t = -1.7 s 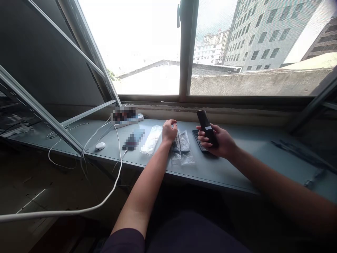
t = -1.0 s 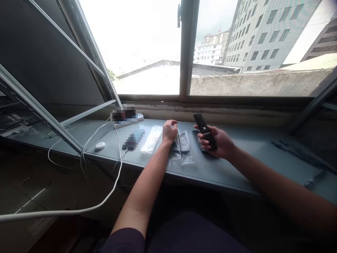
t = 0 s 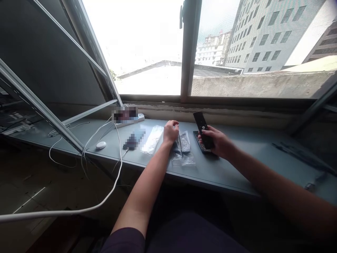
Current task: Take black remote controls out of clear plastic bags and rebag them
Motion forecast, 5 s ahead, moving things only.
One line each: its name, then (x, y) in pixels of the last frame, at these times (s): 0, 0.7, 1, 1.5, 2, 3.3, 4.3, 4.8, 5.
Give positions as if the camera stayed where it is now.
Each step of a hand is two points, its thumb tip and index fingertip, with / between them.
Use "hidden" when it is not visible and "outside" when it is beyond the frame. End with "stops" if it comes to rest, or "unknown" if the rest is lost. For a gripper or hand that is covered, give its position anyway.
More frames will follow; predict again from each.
black remote control: (203, 130) (202, 135) (200, 132) (200, 137) (197, 134) (196, 147) (194, 144) stops
right hand: (202, 131)/(203, 128) (197, 138)/(199, 132) (199, 133)/(199, 129) (197, 139)/(195, 134) (196, 137)/(203, 118) (193, 145)/(189, 145) (192, 147)/(189, 141) (188, 157)/(183, 155) (189, 155)/(185, 156)

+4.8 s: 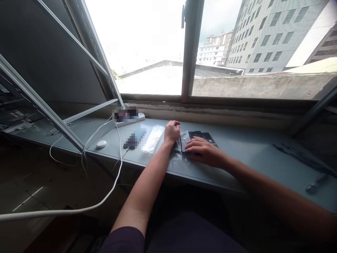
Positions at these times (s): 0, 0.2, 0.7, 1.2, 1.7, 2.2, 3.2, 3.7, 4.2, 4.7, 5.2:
black remote control: (185, 143) (185, 143) (186, 144) (193, 136) (190, 134) (191, 137) (196, 144) stops
clear plastic bag: (186, 147) (186, 147) (187, 146) (194, 137) (191, 135) (193, 141) (197, 145) (197, 144) (194, 139) (192, 137) (191, 134)
left hand: (177, 125)/(181, 125) (177, 125)/(181, 125) (176, 126)/(179, 124) (181, 123)/(184, 125) (182, 118)/(179, 125) (185, 120)/(185, 123) (189, 123)/(187, 133) (190, 123)/(188, 135) (188, 120)/(186, 134) (188, 122)/(185, 135) (189, 123)/(186, 135)
right hand: (188, 157)/(183, 155) (189, 155)/(185, 156) (191, 150)/(188, 152) (199, 137)/(197, 137) (197, 143)/(195, 144) (193, 137)/(190, 137) (190, 142)/(190, 145) stops

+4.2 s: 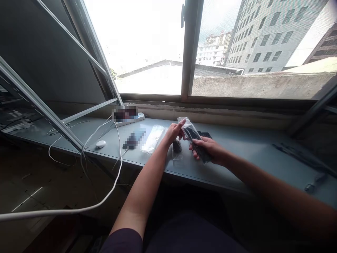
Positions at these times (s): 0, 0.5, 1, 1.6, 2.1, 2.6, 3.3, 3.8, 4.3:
black remote control: (197, 143) (197, 144) (198, 144) (199, 143) (199, 144) (206, 136) stops
clear plastic bag: (194, 139) (192, 137) (190, 134) (189, 131) (187, 128) (171, 120) (178, 125) (178, 123) (181, 119)
left hand: (187, 120)/(185, 134) (188, 121)/(184, 135) (189, 123)/(186, 134) (190, 123)/(186, 136) (190, 123)/(185, 135) (171, 116)/(172, 117) (166, 113)/(172, 114) (157, 115)/(168, 113) (175, 120)/(173, 118)
right hand: (191, 141)/(192, 143) (191, 142)/(190, 143) (191, 142)/(190, 143) (192, 142)/(191, 143) (192, 140)/(192, 142) (198, 131)/(195, 130) (196, 134)/(193, 133) (195, 134)/(192, 132) (196, 133)/(194, 130)

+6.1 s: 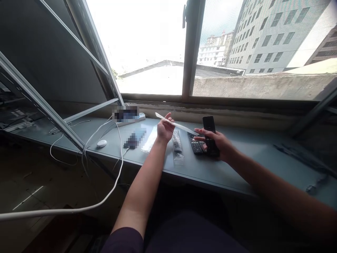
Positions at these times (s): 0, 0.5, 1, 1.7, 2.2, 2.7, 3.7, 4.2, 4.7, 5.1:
clear plastic bag: (177, 125) (175, 127) (181, 121) (176, 128) (180, 124) (174, 122) (157, 137) (153, 139) stops
left hand: (168, 120)/(169, 111) (166, 118)/(168, 109) (174, 120)/(173, 112) (173, 120)/(171, 109) (168, 116)/(176, 113) (171, 121)/(171, 116) (169, 115)/(167, 116) (194, 118)/(198, 122) (183, 119)/(187, 124) (183, 118)/(188, 126)
right hand: (200, 131)/(200, 131) (198, 135)/(195, 133) (199, 134)/(198, 130) (200, 131)/(195, 131) (200, 131)/(194, 130) (200, 132)/(195, 131) (199, 132)/(194, 134) (207, 128)/(198, 129) (205, 130)/(201, 128) (208, 128)/(200, 127)

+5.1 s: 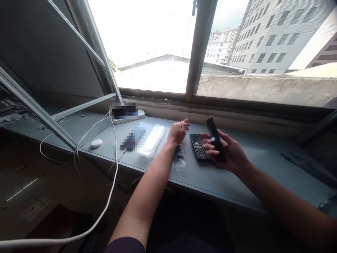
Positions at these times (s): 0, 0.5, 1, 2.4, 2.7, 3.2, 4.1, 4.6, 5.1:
black remote control: (216, 140) (219, 145) (212, 143) (201, 139) (207, 140) (206, 142) (206, 140) stops
right hand: (215, 132)/(205, 130) (215, 138)/(205, 136) (213, 137)/(203, 135) (204, 132)/(194, 133) (207, 134)/(198, 134) (205, 137)/(196, 134) (205, 135)/(196, 134) stops

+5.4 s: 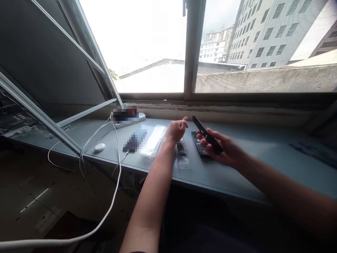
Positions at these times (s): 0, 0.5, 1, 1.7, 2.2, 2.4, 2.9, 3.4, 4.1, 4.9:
black remote control: (207, 134) (205, 135) (208, 135) (206, 135) (206, 133) (203, 132) (204, 141) (204, 137) (196, 147) (194, 149)
left hand: (186, 117)/(188, 129) (186, 118)/(188, 129) (187, 117)/(189, 129) (187, 117)/(189, 129) (187, 118)/(189, 129) (187, 118)/(189, 130) (188, 119)/(189, 130) (188, 120)/(189, 130) (185, 127)/(184, 121) (194, 134)/(192, 129)
right hand: (206, 131)/(199, 131) (209, 129)/(201, 130) (207, 130)/(200, 128) (206, 130)/(197, 130) (207, 131)/(199, 130) (205, 133)/(200, 129) (200, 141)/(203, 136) (198, 141)/(199, 134) (195, 145)/(190, 143) (196, 145)/(194, 142)

